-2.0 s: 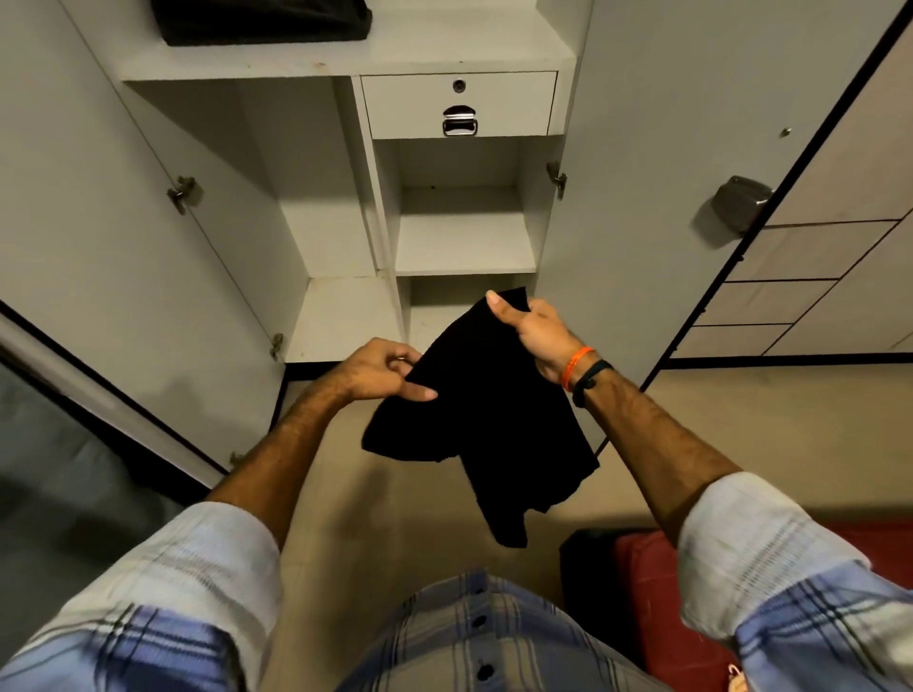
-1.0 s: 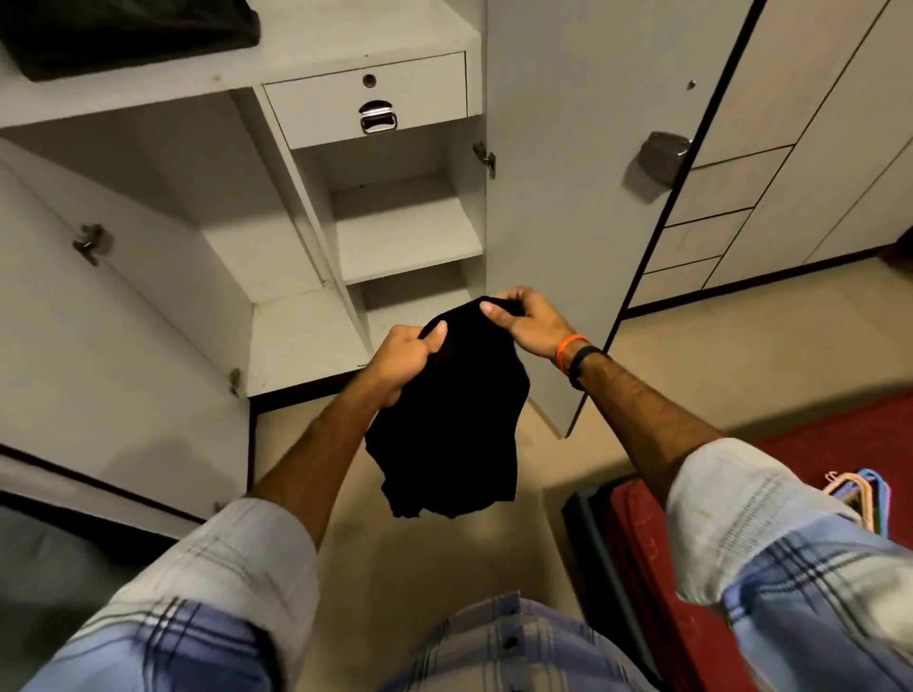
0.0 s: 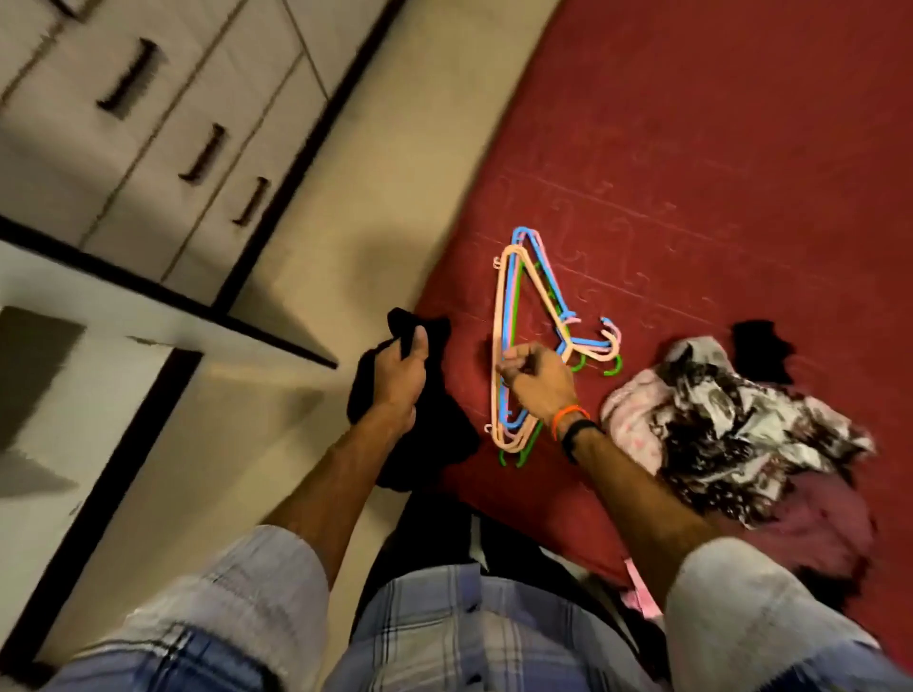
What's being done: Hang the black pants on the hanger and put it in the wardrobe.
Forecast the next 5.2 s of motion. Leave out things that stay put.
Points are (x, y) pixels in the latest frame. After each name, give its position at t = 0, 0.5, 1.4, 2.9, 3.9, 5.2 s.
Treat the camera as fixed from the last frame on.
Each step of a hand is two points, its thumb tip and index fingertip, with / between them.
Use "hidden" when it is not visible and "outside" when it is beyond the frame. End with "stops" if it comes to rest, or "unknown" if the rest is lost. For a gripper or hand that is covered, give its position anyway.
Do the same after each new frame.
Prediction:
black pants: (425, 421) (415, 373) (422, 372) (323, 463) outside outside
peach plastic hanger: (531, 335) (531, 335) (539, 325) (372, 426) outside outside
left hand: (423, 327)/(428, 336) (475, 339)/(476, 343) (487, 335)/(485, 343) (218, 406)/(242, 400) outside outside
right hand: (504, 371)/(504, 364) (532, 375)/(549, 380) (539, 373)/(559, 378) (357, 340)/(340, 347) outside unknown

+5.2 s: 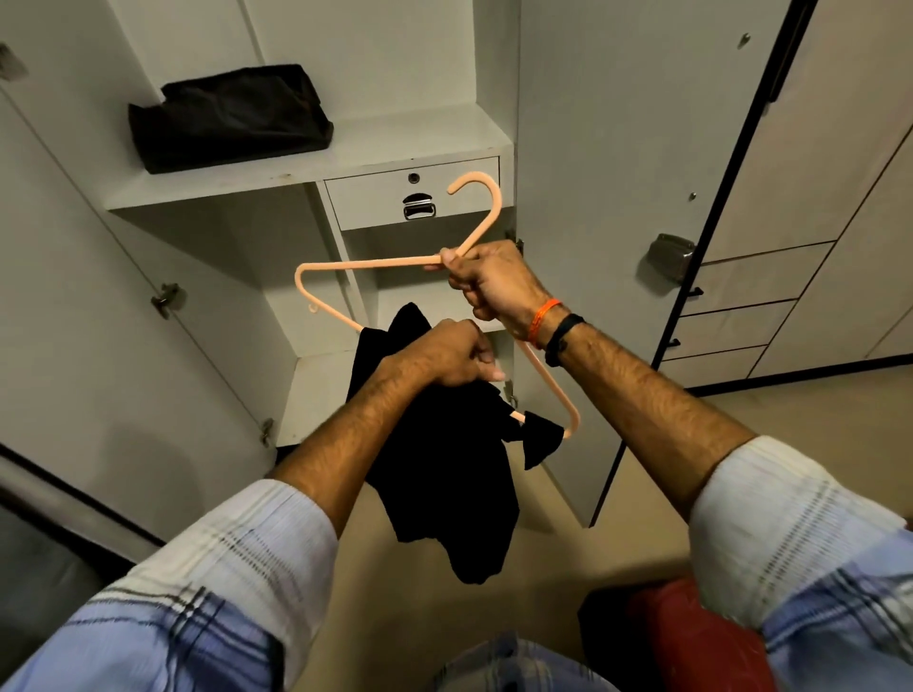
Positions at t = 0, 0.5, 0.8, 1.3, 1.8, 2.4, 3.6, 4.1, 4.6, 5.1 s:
black pants: (449, 449) (454, 452) (459, 466) (467, 490) (471, 443) (456, 445) (470, 440) (464, 441) (469, 459) (473, 460)
peach plastic hanger: (445, 307) (440, 314) (438, 323) (452, 326) (452, 319) (450, 315) (462, 329) (452, 322) (445, 318) (444, 324)
right hand: (447, 252)/(433, 270) (445, 262)/(429, 278) (437, 263)/(421, 284) (454, 274)/(437, 293) (455, 266)/(438, 283) (458, 263)/(440, 279) (456, 280)/(441, 300) (443, 274)/(430, 295) (436, 268)/(423, 289) (434, 275)/(421, 297)

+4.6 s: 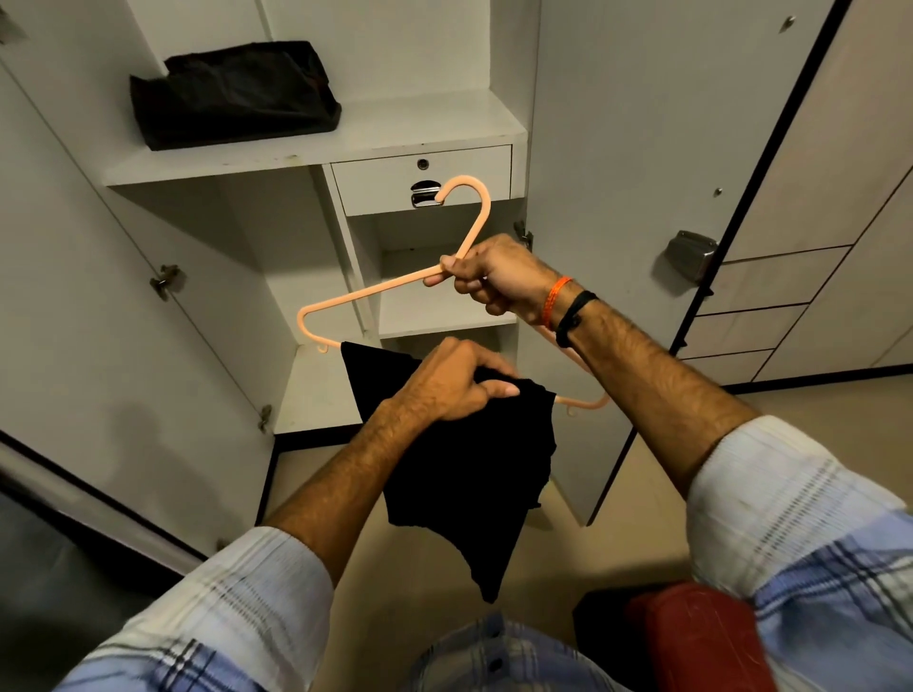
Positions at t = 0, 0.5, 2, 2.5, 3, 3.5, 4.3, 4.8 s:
black pants: (474, 459) (477, 461) (469, 462) (485, 458) (471, 453) (456, 434) (460, 448) (477, 448)
left hand: (516, 388)/(520, 376) (557, 401)/(552, 382) (500, 390)/(503, 378) (516, 369)/(497, 382) (418, 370)/(416, 366) (422, 349)/(411, 362) (465, 369)/(465, 364) (514, 352)/(506, 355)
right hand: (447, 258)/(432, 280) (444, 266)/(429, 288) (443, 266)/(429, 289) (442, 274)/(428, 297) (455, 261)/(442, 289) (444, 263)/(437, 296) stops

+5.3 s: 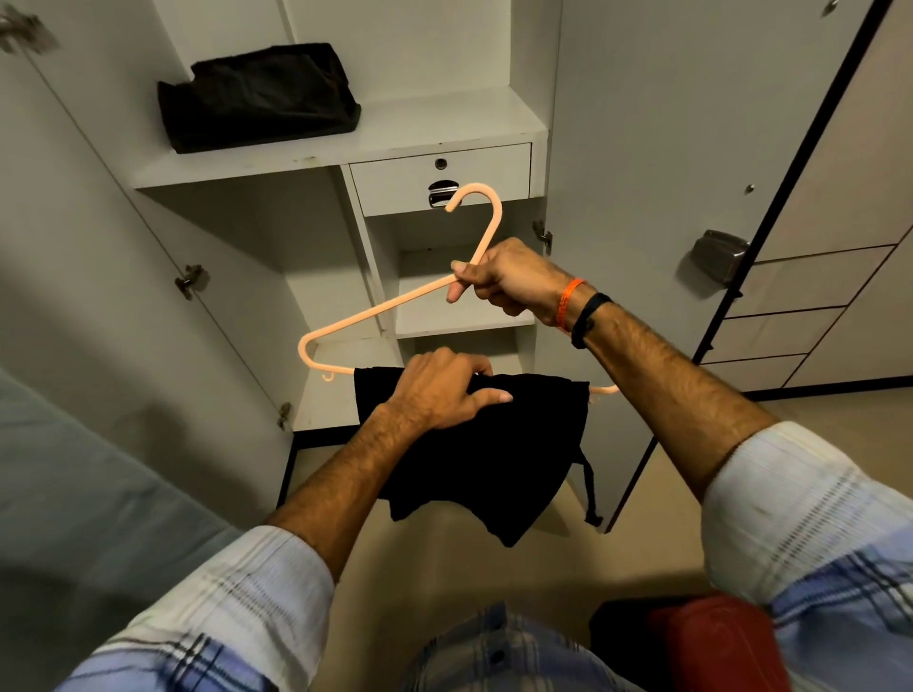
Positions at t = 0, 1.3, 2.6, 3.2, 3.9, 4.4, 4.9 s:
black pants: (488, 454) (391, 357) outside outside outside outside outside
peach plastic hanger: (462, 317) (384, 201) outside outside outside outside outside
left hand: (507, 389)/(486, 381) (352, 169)/(356, 182) outside outside outside outside outside
right hand: (457, 261)/(453, 294) (373, 143)/(380, 169) outside outside outside outside outside

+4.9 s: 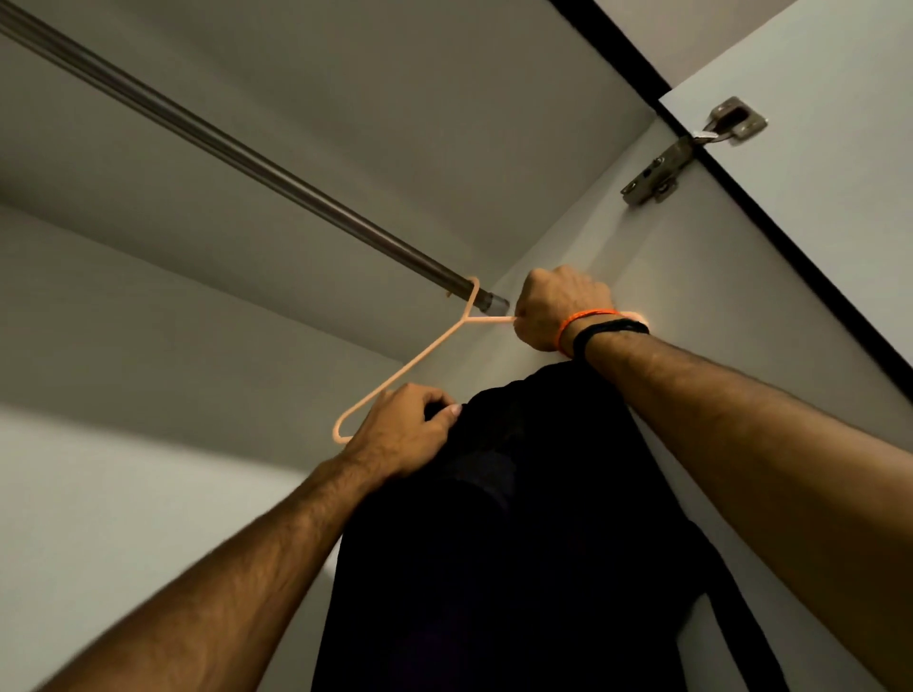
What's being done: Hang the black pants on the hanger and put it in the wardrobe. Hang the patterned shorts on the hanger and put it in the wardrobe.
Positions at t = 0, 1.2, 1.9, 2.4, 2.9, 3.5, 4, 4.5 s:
black pants: (511, 528) outside hidden hidden hidden hidden hidden hidden
left hand: (455, 402)/(458, 416) (427, 439)/(402, 433) unknown
right hand: (521, 309)/(527, 303) (486, 408)/(490, 389) unknown

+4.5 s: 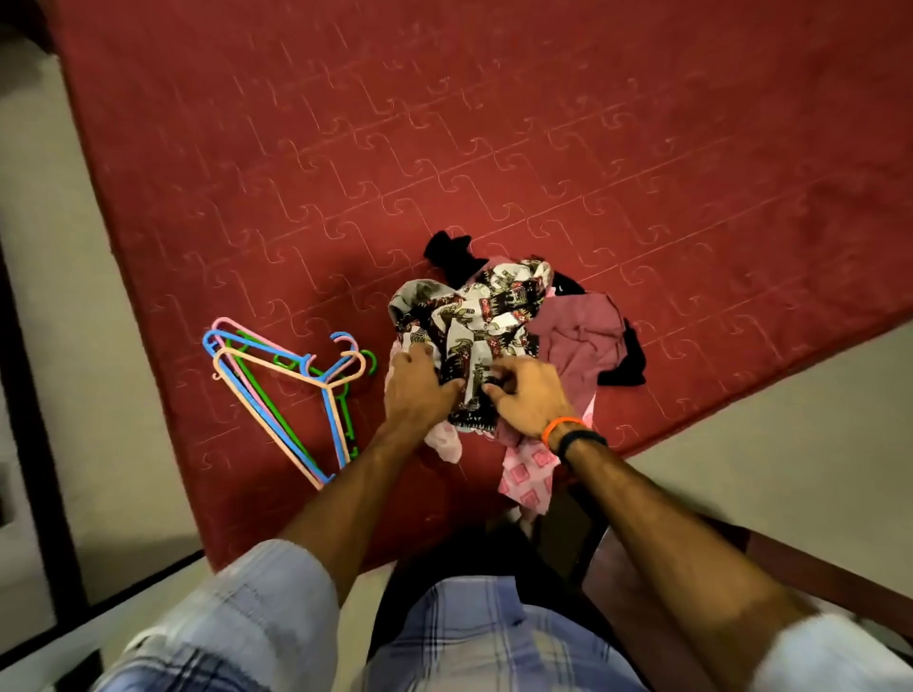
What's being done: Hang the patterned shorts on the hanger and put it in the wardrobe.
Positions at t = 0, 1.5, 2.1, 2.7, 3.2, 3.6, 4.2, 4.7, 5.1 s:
black and white patterned shorts: (474, 335) (241, 534) outside outside outside outside outside outside outside
left hand: (461, 381)/(426, 352) (208, 657)/(186, 630) outside outside outside outside outside outside outside
right hand: (487, 386)/(490, 364) (165, 667)/(166, 588) outside outside outside outside outside outside outside

